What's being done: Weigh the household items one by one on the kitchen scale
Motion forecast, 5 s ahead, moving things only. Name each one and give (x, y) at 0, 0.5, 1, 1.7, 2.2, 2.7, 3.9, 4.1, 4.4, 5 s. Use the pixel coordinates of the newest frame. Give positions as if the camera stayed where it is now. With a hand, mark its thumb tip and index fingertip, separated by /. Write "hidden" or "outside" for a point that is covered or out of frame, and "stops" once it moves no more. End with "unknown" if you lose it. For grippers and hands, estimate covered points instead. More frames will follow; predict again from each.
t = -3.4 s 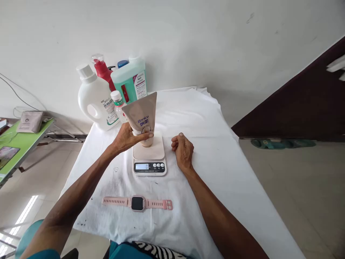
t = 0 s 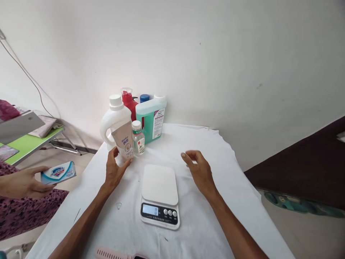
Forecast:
large green detergent bottle: (152, 119) (151, 119) (152, 120) (153, 125) (159, 128) stops
purple tissue pack: hidden (15, 90) (15, 90) (15, 90) (15, 90) (15, 90) (100, 174) (114, 178) (162, 178) (162, 178)
left hand: (130, 159)/(118, 147) (133, 165)/(123, 154) (133, 181)/(120, 164) (127, 188)/(119, 171) (127, 188)/(119, 171) (123, 201)/(119, 183) (110, 183)/(86, 171) (122, 192)/(99, 169) (163, 197)/(150, 164) (162, 205)/(147, 176)
right hand: (181, 154)/(183, 156) (152, 123)/(158, 120) (150, 126)/(155, 121) (149, 132)/(153, 126) (152, 137)/(161, 129) unknown

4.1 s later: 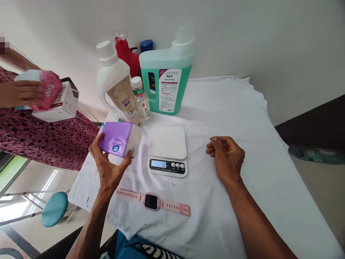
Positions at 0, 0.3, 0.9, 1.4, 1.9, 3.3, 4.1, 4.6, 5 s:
purple tissue pack: (119, 140) (168, 135) (170, 136) (170, 136) (170, 136) (170, 136) (167, 136) (186, 127) (221, 85)
left hand: (129, 151)/(103, 133) (170, 152)/(153, 122) (169, 159)/(151, 133) (137, 144)/(133, 156) (140, 147)/(134, 157) (142, 150)/(136, 160) (142, 160)/(137, 170) (144, 159)/(141, 168) (145, 157)/(143, 166)
right hand: (211, 138)/(210, 142) (212, 138)/(211, 142) (212, 139)/(211, 142) (210, 139)/(210, 143) (210, 139)/(209, 143) (208, 147)/(206, 144) (157, 155)/(177, 119) (181, 137)/(203, 110) (211, 92)/(239, 74)

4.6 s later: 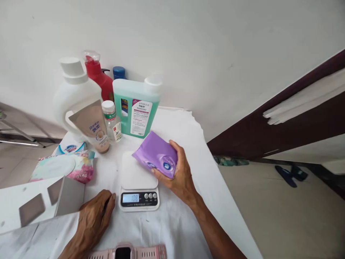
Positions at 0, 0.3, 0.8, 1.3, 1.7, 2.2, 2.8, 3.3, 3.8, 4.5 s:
purple tissue pack: (156, 155) (178, 117) (176, 115) stops
white carton with chocolate pictures: (38, 202) (38, 202) (38, 202) (38, 202) (28, 207) (35, 202) (123, 159) (153, 153) (152, 155) (156, 150)
left hand: (113, 197)/(108, 210) (114, 193)/(111, 207) (113, 193)/(111, 204) (116, 196)/(115, 202) (106, 224)/(108, 230) (5, 241)/outside (21, 222)/(43, 208) (102, 183)/(104, 188) (104, 182)/(105, 186) (105, 181)/(105, 185)
right hand: (153, 167)/(169, 141) (171, 121)/(188, 112) (165, 119)/(180, 116) (120, 164)/(129, 133) (36, 236)/(46, 176) (30, 235)/(52, 189) (124, 189)/(143, 151) (156, 173)/(172, 152) (166, 187)/(172, 156) (180, 164)/(178, 174)

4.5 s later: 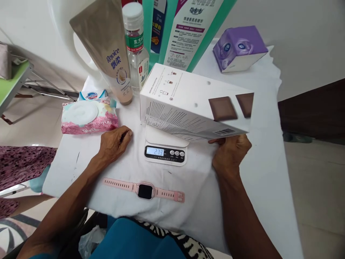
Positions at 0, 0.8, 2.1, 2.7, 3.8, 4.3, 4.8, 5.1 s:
white carton with chocolate pictures: (195, 103) (195, 103) hidden (174, 108) hidden (261, 67) stops
pink wet wipes pack: (89, 116) (89, 116) (89, 116) (89, 116) (89, 116) (89, 116) (78, 123) (80, 123)
left hand: (129, 133)/(129, 136) (129, 133)/(130, 137) (129, 133)/(129, 137) (128, 133)/(129, 139) (129, 137)/(130, 141) (128, 138)/(129, 143) stops

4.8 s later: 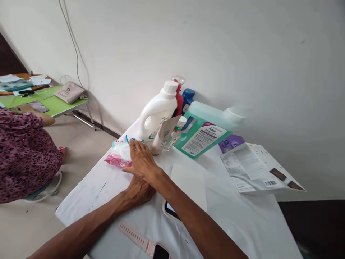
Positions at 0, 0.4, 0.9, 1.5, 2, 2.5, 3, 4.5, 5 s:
pink wet wipes pack: (121, 154) (121, 154) (122, 166) (189, 177) (193, 183) (193, 183) (201, 185) stops
left hand: (153, 184)/(157, 179) (152, 185)/(156, 182) (153, 190)/(155, 190) (156, 188)/(154, 191) (156, 186)/(154, 190) (156, 185)/(154, 189) stops
right hand: (124, 169)/(128, 141) (124, 166)/(127, 148) (136, 166)/(126, 157) (187, 191)/(202, 169) (190, 191)/(203, 175) (193, 194)/(201, 170) (248, 206)/(229, 209) (232, 199)/(229, 215) (244, 205)/(231, 202)

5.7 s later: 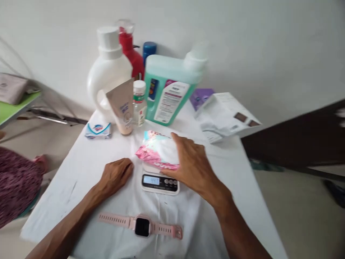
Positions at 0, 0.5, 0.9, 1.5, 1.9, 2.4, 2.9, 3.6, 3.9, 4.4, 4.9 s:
pink wet wipes pack: (160, 150) (173, 149) (203, 129) (202, 133) stops
white and blue soap box: (98, 130) (98, 130) (98, 130) (98, 130) (101, 131) (129, 148) (166, 153) (164, 153) (164, 153) (164, 153) (160, 151)
left hand: (132, 166)/(131, 170) (133, 164)/(131, 169) (133, 164)/(132, 169) (108, 145)/(98, 137) (110, 136)/(90, 122) (137, 161)/(128, 133) (169, 168)/(170, 140) (135, 138)/(135, 140) (136, 141)/(136, 140) stops
right hand: (161, 167)/(168, 134) (176, 162)/(189, 141) (196, 132)/(212, 126) (197, 151)/(220, 142) (198, 154)/(209, 149) (204, 153)/(209, 150) (206, 153)/(209, 152) (200, 154)/(192, 164) (201, 154)/(191, 164) (200, 154)/(192, 164) (147, 164)/(171, 136)

